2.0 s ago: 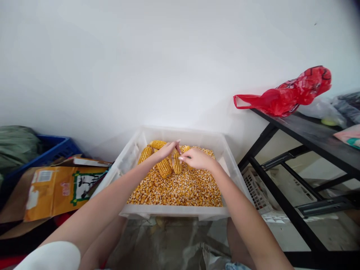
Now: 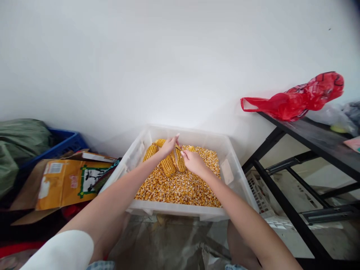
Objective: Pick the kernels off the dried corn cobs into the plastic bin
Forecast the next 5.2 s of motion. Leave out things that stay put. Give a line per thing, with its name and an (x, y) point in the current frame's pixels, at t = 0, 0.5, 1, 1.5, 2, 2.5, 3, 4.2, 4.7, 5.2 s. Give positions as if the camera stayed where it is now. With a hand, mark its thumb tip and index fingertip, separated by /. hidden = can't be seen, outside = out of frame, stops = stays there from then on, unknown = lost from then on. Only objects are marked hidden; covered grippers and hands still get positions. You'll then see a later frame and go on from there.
partly shelled corn cob: (179, 158) (179, 159) (178, 158) (178, 158) (178, 159) (181, 160) (180, 159) (188, 159) (186, 159) (185, 160)
thin dark metal pick tool: (180, 149) (180, 150) (180, 152) (180, 153) (181, 151) (183, 151) (194, 142) (200, 140) (199, 141) (196, 133)
left hand: (178, 135)/(179, 146) (181, 139)/(181, 143) (178, 138)/(179, 141) (180, 140)/(179, 140) (180, 139)/(179, 141) (185, 141)/(183, 143) (178, 134)/(184, 139) unknown
right hand: (183, 153)/(181, 156) (183, 154)/(183, 160) (183, 155)/(183, 162) (183, 155)/(183, 161) (183, 153)/(183, 162) (186, 154)/(185, 162) (189, 146)/(190, 152) (191, 148)/(196, 146) (191, 149)/(197, 147) (188, 150)/(194, 147)

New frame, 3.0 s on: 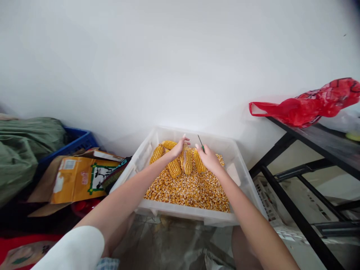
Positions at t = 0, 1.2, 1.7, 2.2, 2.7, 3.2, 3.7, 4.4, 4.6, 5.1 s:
partly shelled corn cob: (187, 160) (194, 161) (193, 161) (191, 162) (189, 160) (186, 160) stops
thin dark metal pick tool: (201, 144) (207, 142) (206, 143) (203, 136) (207, 141) (193, 150) stops
right hand: (196, 148)/(197, 154) (198, 150)/(203, 149) (197, 151)/(204, 150) (195, 152)/(201, 150) (200, 145)/(203, 149) (194, 154)/(195, 162) stops

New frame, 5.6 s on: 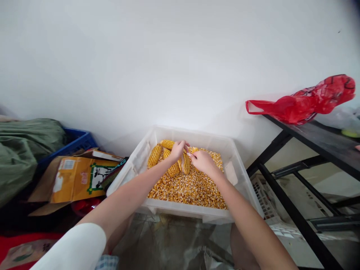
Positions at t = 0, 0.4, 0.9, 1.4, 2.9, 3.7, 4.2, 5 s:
left hand: (185, 142)/(190, 147) (190, 141)/(191, 148) (188, 140)/(190, 147) (188, 139)/(190, 148) (184, 138)/(188, 148) (184, 137)/(186, 149) (187, 139)/(188, 150) (181, 136)/(185, 147)

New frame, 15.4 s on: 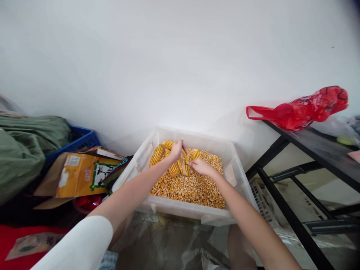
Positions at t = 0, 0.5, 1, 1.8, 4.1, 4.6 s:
partly shelled corn cob: (184, 163) (184, 163) (184, 163) (183, 163) hidden (169, 152)
left hand: (183, 139)/(186, 149) (180, 138)/(184, 148) (182, 139)/(187, 149) (188, 144)/(186, 148) unknown

